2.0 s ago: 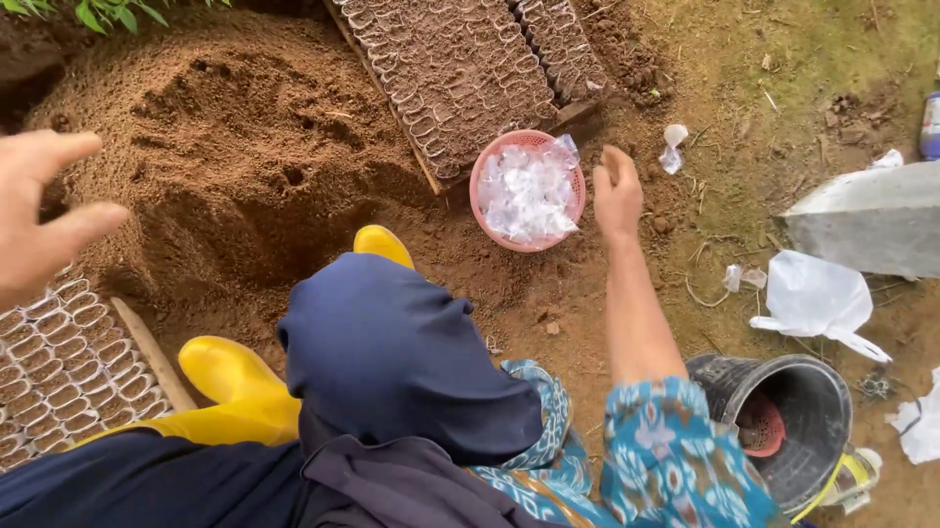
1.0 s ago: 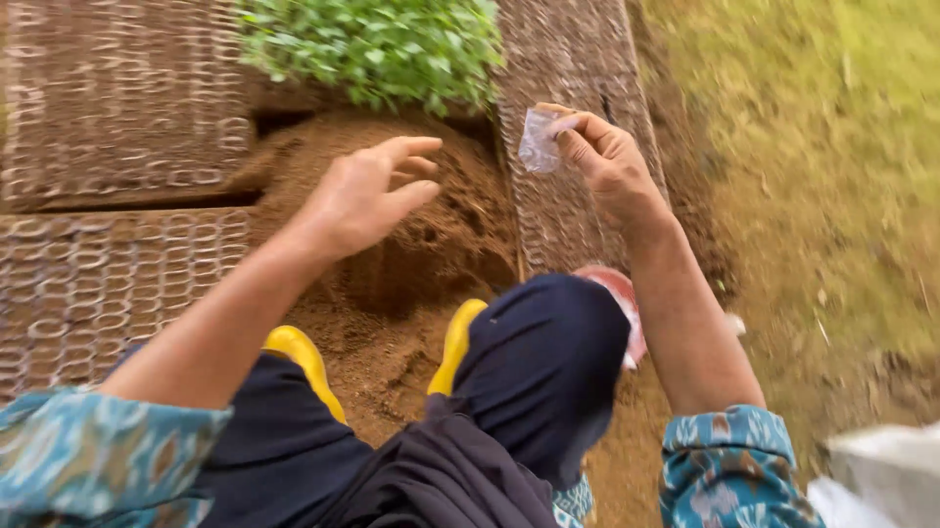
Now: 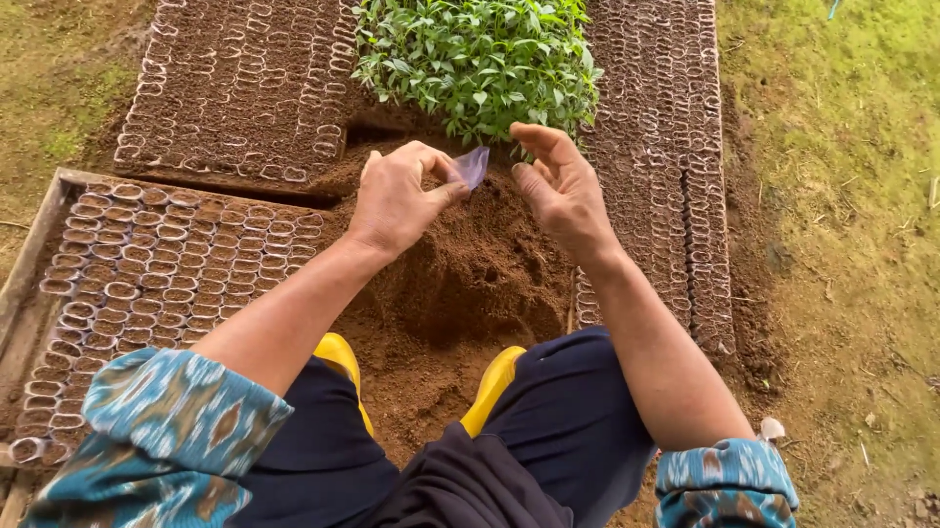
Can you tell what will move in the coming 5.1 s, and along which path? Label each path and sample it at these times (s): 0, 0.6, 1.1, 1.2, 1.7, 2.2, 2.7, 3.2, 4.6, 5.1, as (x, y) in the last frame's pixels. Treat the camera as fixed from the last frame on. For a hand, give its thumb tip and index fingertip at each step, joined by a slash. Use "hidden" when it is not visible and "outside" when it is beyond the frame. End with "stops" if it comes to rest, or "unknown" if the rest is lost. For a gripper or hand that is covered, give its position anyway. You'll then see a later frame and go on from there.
small clear plastic seedling bag: (470, 169) (472, 198) (466, 218) (463, 219) (468, 245) (454, 227) (444, 171) (454, 229) (463, 247) (462, 247)
left hand: (465, 183)/(457, 186) (470, 212)/(463, 207) (470, 226)/(475, 197) (469, 233)/(467, 208) (472, 245)/(464, 236) (440, 222)/(447, 219) (426, 181)/(425, 182) (446, 238)/(444, 242) (445, 248)/(449, 260) (452, 248)/(453, 258)
right hand: (508, 167)/(509, 134) (485, 216)/(479, 206) (481, 219)/(484, 212) (479, 220)/(481, 215) (478, 227)/(479, 226) (486, 218)/(472, 207) (435, 277)/(419, 269) (477, 279)/(461, 259) (531, 261)/(527, 270) (510, 224)/(487, 235)

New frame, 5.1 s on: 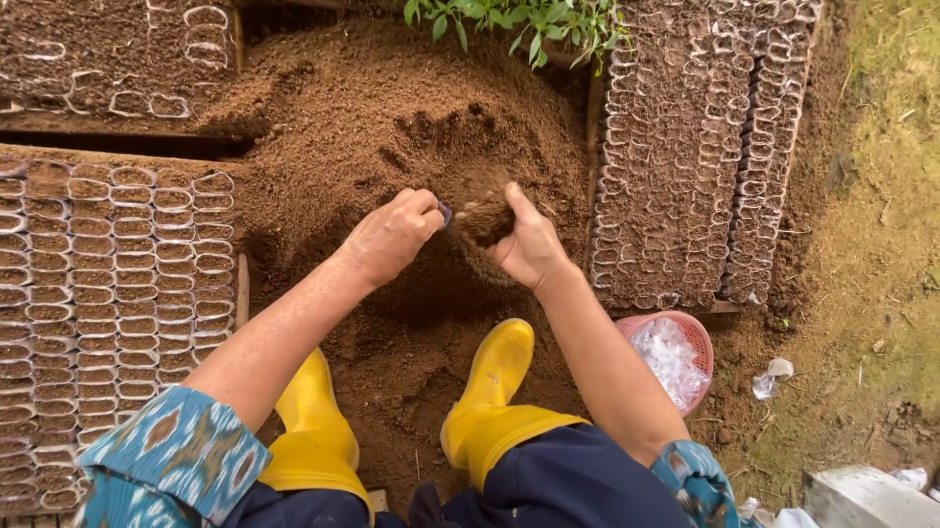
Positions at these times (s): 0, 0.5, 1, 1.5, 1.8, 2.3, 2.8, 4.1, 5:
small clear plastic seedling bag: (442, 216) (431, 214) (420, 212) (414, 221) (419, 235) (414, 220) (417, 237) (419, 211) (472, 243)
left hand: (428, 220)/(430, 231) (419, 220)/(422, 226) (414, 216)/(407, 227) (409, 216)/(407, 224) (406, 217)/(411, 226) (433, 244)/(432, 202) (439, 253)/(441, 217) (434, 231)/(437, 194) (511, 293)/(511, 212)
right hand: (510, 184)/(477, 194) (449, 201)/(443, 173) (468, 248)/(462, 216) (448, 220)/(416, 202) (433, 235)/(430, 220) (437, 233)/(430, 220) (455, 243)/(426, 242) (466, 229)/(471, 191) (766, 50)/(690, 74)

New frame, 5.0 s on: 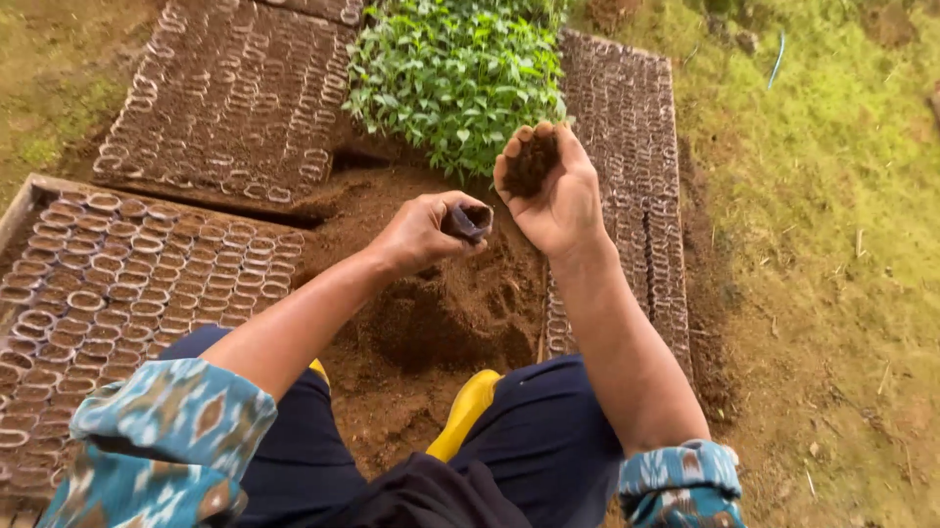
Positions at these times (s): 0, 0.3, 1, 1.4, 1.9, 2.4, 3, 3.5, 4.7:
small clear plastic seedling bag: (467, 223) (459, 234) (449, 213) (442, 227) (463, 216) (462, 230) (457, 223) (449, 222) (438, 192)
left hand: (486, 251)/(487, 210) (472, 260)/(475, 223) (461, 243)/(466, 210) (447, 252)/(458, 220) (451, 211)/(477, 209) (463, 258)/(474, 220) (467, 256)/(477, 224) (458, 254)/(464, 225) (452, 220)/(459, 188)
right hand: (565, 127)/(544, 132) (540, 141)/(517, 153) (475, 192)/(460, 214) (446, 230)/(448, 233) (474, 221)/(467, 212) (486, 219)/(469, 205) (504, 233)/(454, 216) (501, 225)/(446, 216) (489, 212)/(470, 151)

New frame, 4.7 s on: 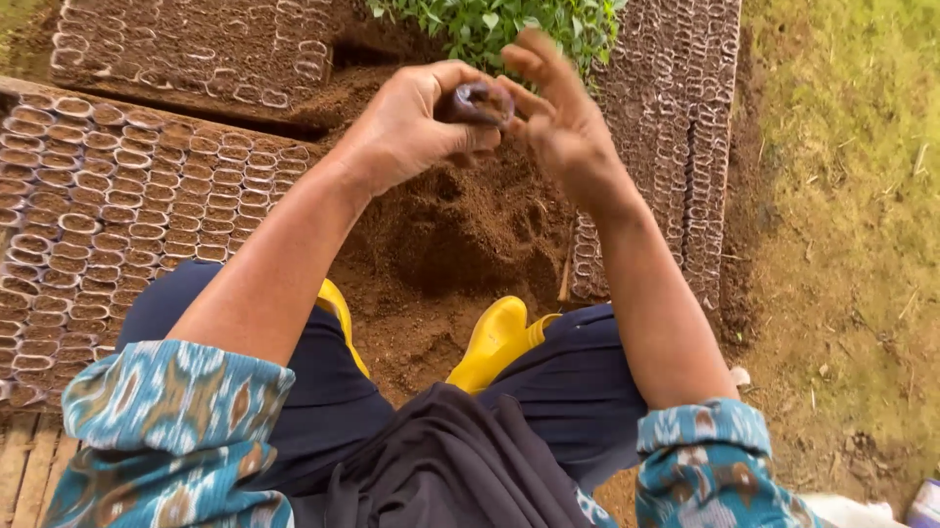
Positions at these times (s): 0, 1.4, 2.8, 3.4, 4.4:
small clear plastic seedling bag: (477, 104) (512, 167) (513, 137) (514, 138) (495, 165)
left hand: (495, 141)/(504, 98) (533, 192)/(539, 150) (507, 130)/(520, 105) (519, 151)/(531, 120) (508, 193)/(525, 163)
right hand: (535, 129)/(519, 45) (629, 58)/(595, 72) (560, 146)/(547, 136) (580, 155)/(531, 98) (570, 179)/(502, 126)

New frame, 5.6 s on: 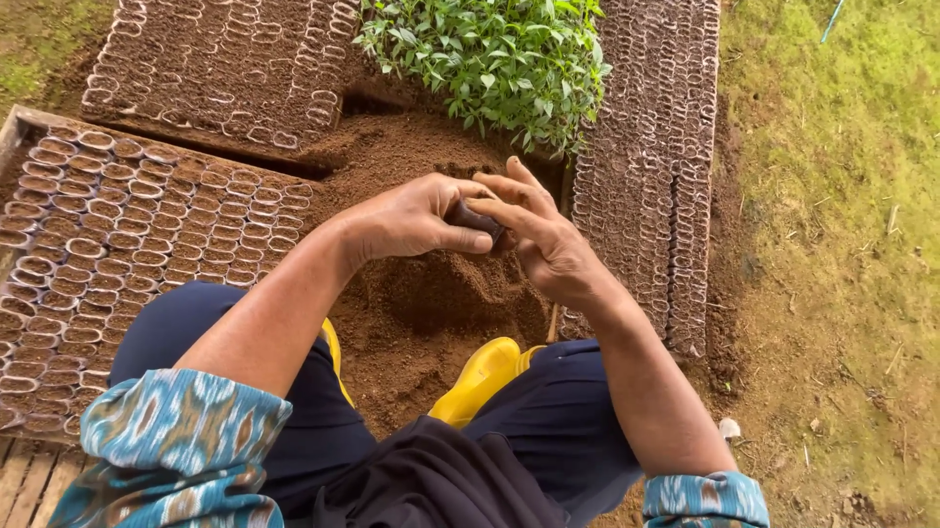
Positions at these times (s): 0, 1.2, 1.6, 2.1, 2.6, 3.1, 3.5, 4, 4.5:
small clear plastic seedling bag: (476, 220) (481, 221) (482, 164) (506, 179) (503, 195) (497, 215) (498, 220) (486, 232) (434, 154)
left hand: (497, 255)/(512, 227) (497, 244)/(505, 229) (492, 199)/(504, 157) (496, 203)/(499, 147) (502, 219)/(506, 197) (514, 222)/(514, 220) (508, 230)/(522, 214) (507, 236)/(516, 229) (455, 192)/(463, 145)
right hand: (529, 238)/(470, 203) (539, 246)/(479, 208) (548, 202)/(532, 145) (506, 206)/(533, 135) (515, 220)/(529, 149) (545, 237)/(495, 187) (556, 239)/(512, 164) (537, 251)/(478, 202) (590, 215)/(607, 130)

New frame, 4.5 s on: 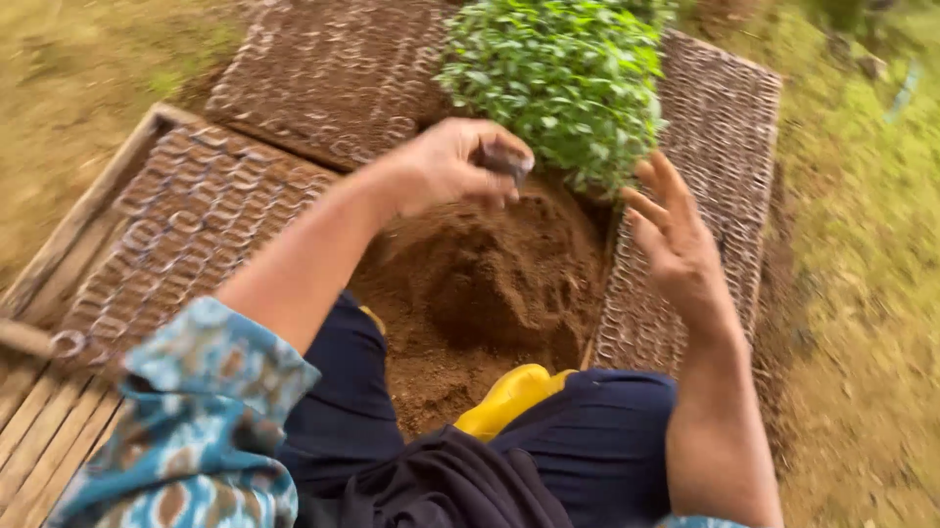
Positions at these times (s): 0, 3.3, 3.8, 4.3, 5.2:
small clear plastic seedling bag: hidden (655, 463) (660, 462) (690, 253) (536, 182)
right hand: (639, 230)/(663, 154) (668, 489)/(665, 482) (664, 463)/(663, 468) (695, 262)/(706, 257) (577, 180)/(561, 145)

